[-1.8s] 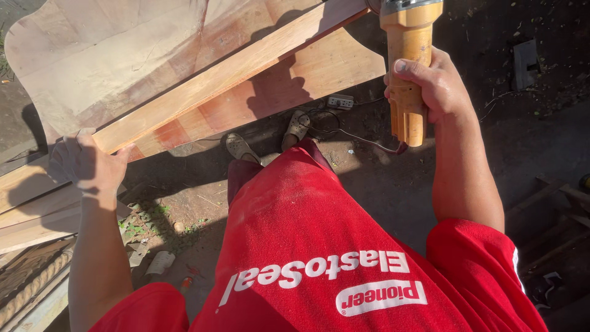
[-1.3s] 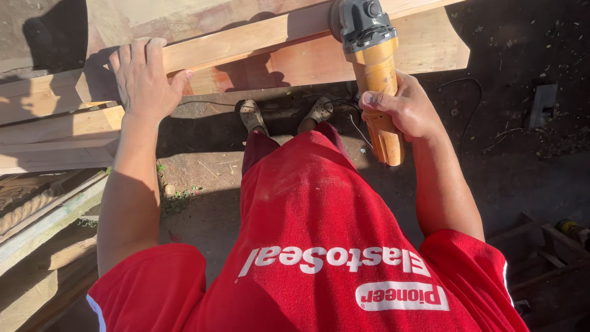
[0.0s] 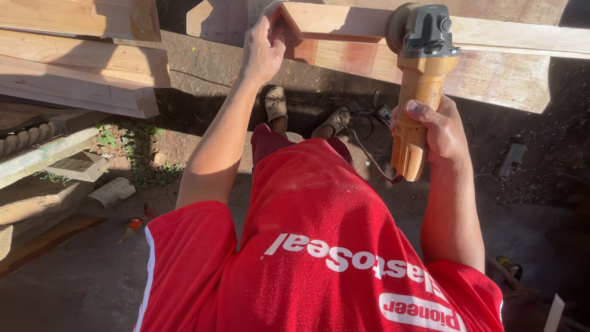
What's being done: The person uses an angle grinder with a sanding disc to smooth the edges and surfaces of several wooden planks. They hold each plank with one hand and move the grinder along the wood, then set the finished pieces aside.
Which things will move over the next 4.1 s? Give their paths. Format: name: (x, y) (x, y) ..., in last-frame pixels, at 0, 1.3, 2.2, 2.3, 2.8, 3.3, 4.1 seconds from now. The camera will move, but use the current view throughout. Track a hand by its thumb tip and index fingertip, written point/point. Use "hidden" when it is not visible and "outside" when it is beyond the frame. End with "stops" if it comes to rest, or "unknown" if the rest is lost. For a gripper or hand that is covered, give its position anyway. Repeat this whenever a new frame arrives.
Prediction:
yellow angle grinder with sanding disc: (422, 85) outside (573, 249) (553, 229) (463, 225) (399, 175) hidden
pale wooden plank with stepped edge: (461, 33) hidden (317, 126) (302, 135) (286, 140) (204, 143) (469, 121)
right hand: (413, 106)/(406, 97) (549, 193)/(536, 169) (520, 157)/(527, 134) (505, 132)/(526, 112) (454, 131)/(495, 120) (392, 97)/(441, 74) (344, 184)/(351, 185)

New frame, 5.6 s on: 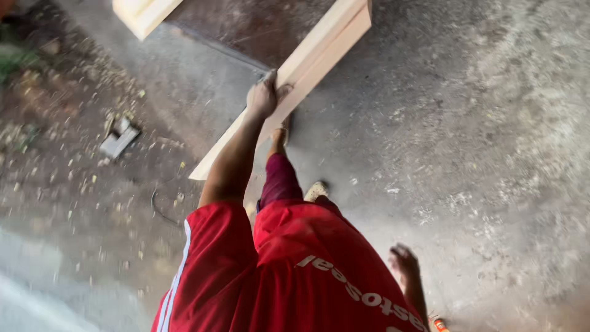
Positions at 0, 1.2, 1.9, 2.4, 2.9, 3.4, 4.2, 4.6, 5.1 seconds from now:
pale wooden plank with stepped edge: (288, 88) (260, 158) (260, 158) hidden hidden hidden hidden hidden hidden
left hand: (287, 93)/(272, 78) (275, 309)/(276, 306) unknown
right hand: (385, 249)/(391, 242) (402, 280)/(411, 278) outside outside outside outside outside outside outside

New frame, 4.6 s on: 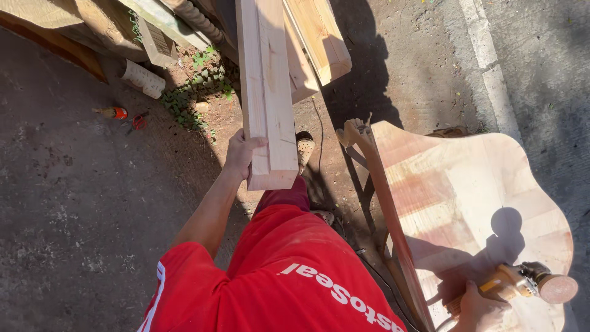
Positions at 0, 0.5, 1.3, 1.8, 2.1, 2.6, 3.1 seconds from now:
yellow angle grinder with sanding disc: (512, 283) (500, 293) outside (410, 328) (405, 328) (384, 327) (402, 317)
pale wooden plank with stepped edge: (266, 88) (411, 111) (477, 176) (492, 186) stops
left hand: (263, 140)/(260, 130) (384, 169)/(386, 160) (458, 272)/(450, 265) outside outside outside outside
right hand: (468, 275)/(500, 298) (499, 310)/(495, 297) outside outside outside outside outside

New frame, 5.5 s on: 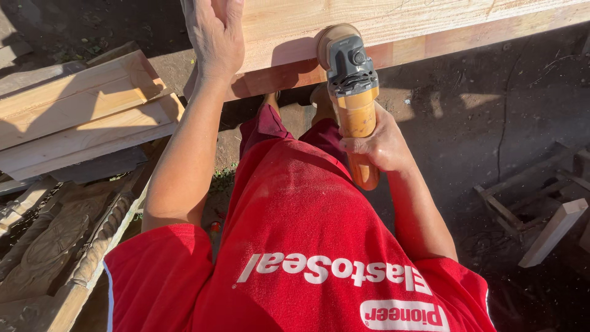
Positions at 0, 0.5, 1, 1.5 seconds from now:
yellow angle grinder with sanding disc: (355, 106) (375, 103) (340, 104) (398, 95)
right hand: (341, 146)/(345, 114) (359, 142)/(361, 114) (331, 148)/(333, 113) (382, 131)/(385, 103)

